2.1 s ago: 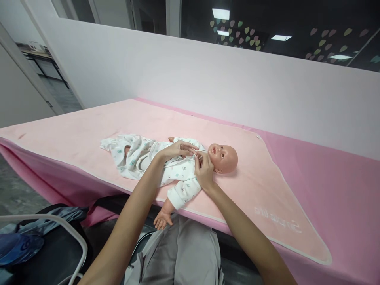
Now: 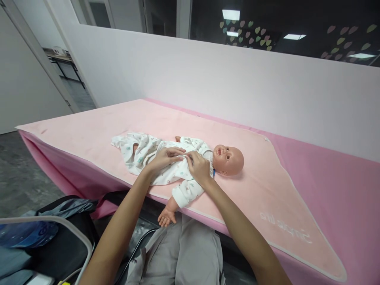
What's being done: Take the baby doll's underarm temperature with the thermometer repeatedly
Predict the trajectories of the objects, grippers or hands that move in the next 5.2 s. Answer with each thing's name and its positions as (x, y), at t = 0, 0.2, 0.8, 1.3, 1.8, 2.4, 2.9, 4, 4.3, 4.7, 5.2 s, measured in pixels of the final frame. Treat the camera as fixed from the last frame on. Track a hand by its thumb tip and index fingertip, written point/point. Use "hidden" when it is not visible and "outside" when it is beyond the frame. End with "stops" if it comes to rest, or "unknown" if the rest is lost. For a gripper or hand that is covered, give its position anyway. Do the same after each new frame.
left hand: (184, 158)/(186, 156) (184, 157)/(186, 157) (184, 158)/(186, 158) (184, 158)/(188, 156) (170, 164)/(174, 159) (170, 163)/(174, 160) (168, 160)/(173, 161) (169, 162)/(173, 160) (169, 162)/(173, 160) stops
right hand: (187, 156)/(186, 156) (187, 156)/(186, 156) (187, 157)/(185, 157) (186, 158)/(185, 154) (177, 161)/(175, 157) (183, 159)/(179, 159) stops

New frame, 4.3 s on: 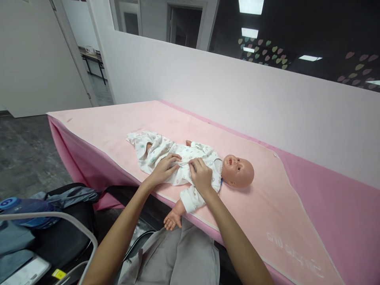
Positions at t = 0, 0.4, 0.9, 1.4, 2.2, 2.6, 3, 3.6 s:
clear thermometer with blue end: (221, 184) (221, 184) (221, 184) (221, 184) (221, 184) (221, 184) (221, 184) (228, 194)
left hand: (180, 165)/(183, 164) (180, 164)/(181, 167) (179, 164)/(182, 166) (179, 162)/(183, 164) (179, 164)/(180, 165) (182, 166)/(183, 163) (178, 157)/(180, 151) (209, 150)/(208, 152)
right hand: (191, 163)/(189, 164) (191, 164)/(189, 165) (191, 164)/(189, 164) (191, 164)/(189, 164) (191, 163)/(189, 164) (191, 163)/(189, 164) (200, 173)/(198, 164) (236, 199)/(235, 192)

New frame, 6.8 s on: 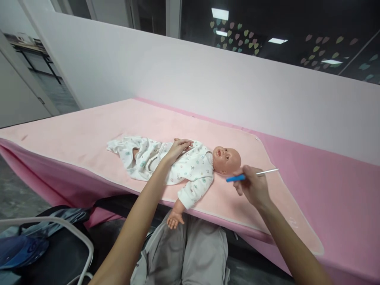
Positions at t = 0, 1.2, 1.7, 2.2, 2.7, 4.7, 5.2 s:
clear thermometer with blue end: (252, 175) hidden hidden hidden hidden (215, 185) (215, 185)
left hand: (191, 143)/(193, 142) (199, 155)/(200, 156) (199, 153)/(200, 153) (198, 153)/(200, 153) (191, 147)/(191, 154) (188, 159)/(189, 156) (188, 159)/(188, 155)
right hand: (229, 170)/(220, 179) (202, 157)/(197, 150) (203, 156)/(199, 151) stops

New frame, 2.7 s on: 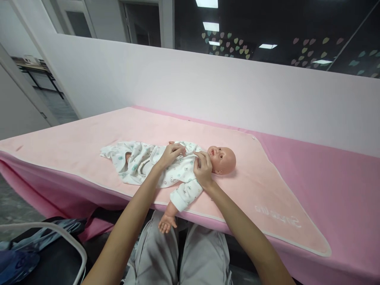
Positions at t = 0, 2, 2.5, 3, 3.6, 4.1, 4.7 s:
left hand: (184, 149)/(185, 156) (182, 161)/(183, 158) stops

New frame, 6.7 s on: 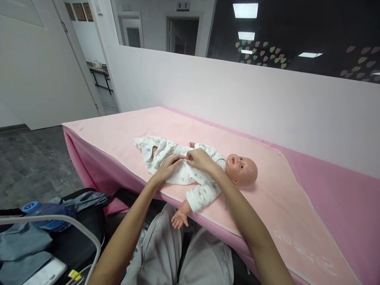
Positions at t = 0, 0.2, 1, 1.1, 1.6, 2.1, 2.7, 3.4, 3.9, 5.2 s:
clear thermometer with blue end: (226, 203) (226, 203) (226, 203) (226, 203) (228, 198) (242, 203) (235, 183) hidden hidden hidden
left hand: (184, 160)/(188, 159) (185, 164)/(188, 161) (185, 163)/(186, 160) (185, 163)/(186, 160) (183, 165)/(183, 164) (204, 158)/(206, 153) (212, 147)/(213, 148) (214, 148)/(215, 146) (206, 142)/(208, 143) (209, 149)/(201, 146)
right hand: (189, 160)/(188, 162) (190, 160)/(188, 163) (190, 160)/(188, 163) (195, 156)/(193, 160) (226, 206)/(227, 209) (253, 213)/(251, 213) (242, 188)/(239, 187) (215, 153)/(214, 151) (209, 153)/(206, 154) unknown

